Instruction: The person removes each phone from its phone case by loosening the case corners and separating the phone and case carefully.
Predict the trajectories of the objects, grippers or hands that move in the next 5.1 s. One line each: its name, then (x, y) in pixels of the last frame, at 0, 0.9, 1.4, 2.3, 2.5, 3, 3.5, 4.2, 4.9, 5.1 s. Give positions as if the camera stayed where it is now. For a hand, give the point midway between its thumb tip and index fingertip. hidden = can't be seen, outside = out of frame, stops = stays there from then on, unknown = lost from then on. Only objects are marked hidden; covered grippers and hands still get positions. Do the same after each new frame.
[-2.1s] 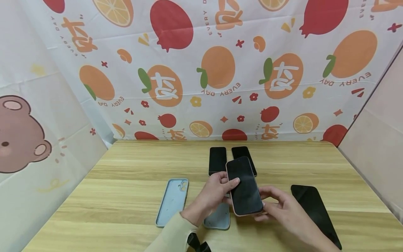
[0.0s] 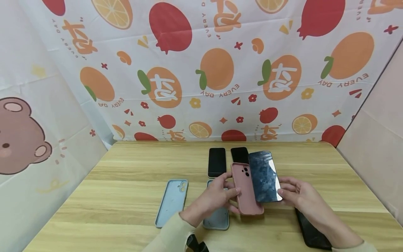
black smartphone: (265, 177) (273, 167) stops
pink phone case: (247, 190) (250, 202) (247, 201) stops
large black smartphone: (313, 230) (313, 230) (313, 230) (313, 230) (313, 230) (313, 230) (313, 230) (313, 230) (310, 218) (310, 218)
black phone case: (313, 232) (313, 232) (313, 232) (313, 232) (313, 232) (313, 232) (313, 232) (313, 232) (310, 220) (310, 219)
left hand: (230, 181) (234, 189) (236, 194) (234, 204) (233, 202) (249, 200) (282, 206) (291, 210) stops
right hand: (267, 185) (273, 173) (271, 170) (272, 169) (278, 165) (292, 176) (304, 183) (302, 197) (301, 195) (300, 194)

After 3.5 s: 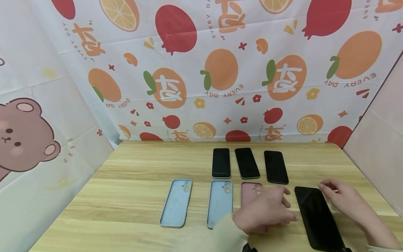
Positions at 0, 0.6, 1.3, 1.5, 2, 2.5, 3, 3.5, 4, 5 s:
large black smartphone: (319, 218) (319, 218) (315, 217) (314, 217) (306, 216) (302, 215) (290, 214) (272, 216) (266, 212) (273, 210)
black phone case: (319, 219) (319, 219) (315, 218) (314, 218) (305, 217) (301, 216) (290, 215) (272, 217) (267, 214) (273, 212)
left hand: (287, 207) (296, 211) (296, 212) (295, 211) (299, 212) (294, 207) (280, 202) (263, 207) (257, 203) (259, 204)
right hand: (309, 184) (307, 198) (306, 196) (305, 195) (296, 195) (293, 191) (287, 187) (271, 189) (273, 189) (275, 186)

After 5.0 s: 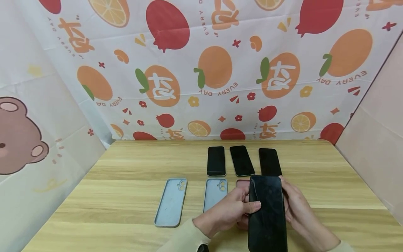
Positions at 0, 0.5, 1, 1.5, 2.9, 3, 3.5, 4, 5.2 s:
large black smartphone: (267, 213) (264, 212) (258, 205) stops
black phone case: (267, 215) (264, 213) (258, 207) (259, 207) (255, 206) stops
left hand: (254, 202) (250, 197) (243, 190) (241, 194) (235, 193) (234, 193) (236, 192) stops
right hand: (270, 184) (264, 182) (256, 203) (260, 205) (262, 217) (262, 217) (262, 216) (260, 216) (263, 213)

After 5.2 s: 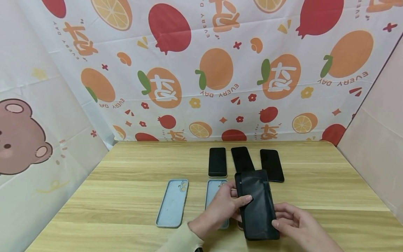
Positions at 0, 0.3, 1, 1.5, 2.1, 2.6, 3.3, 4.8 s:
large black smartphone: (258, 204) (263, 202) (273, 196) (290, 187) (304, 175) stops
black phone case: (256, 206) (254, 205) (257, 198) (269, 198) (281, 206) (288, 211) stops
left hand: (239, 193) (239, 190) (244, 184) (247, 181) (258, 188) (266, 193) (269, 198) (278, 215)
right hand: (264, 214) (266, 212) (276, 207) (294, 197) (308, 185) (305, 177) stops

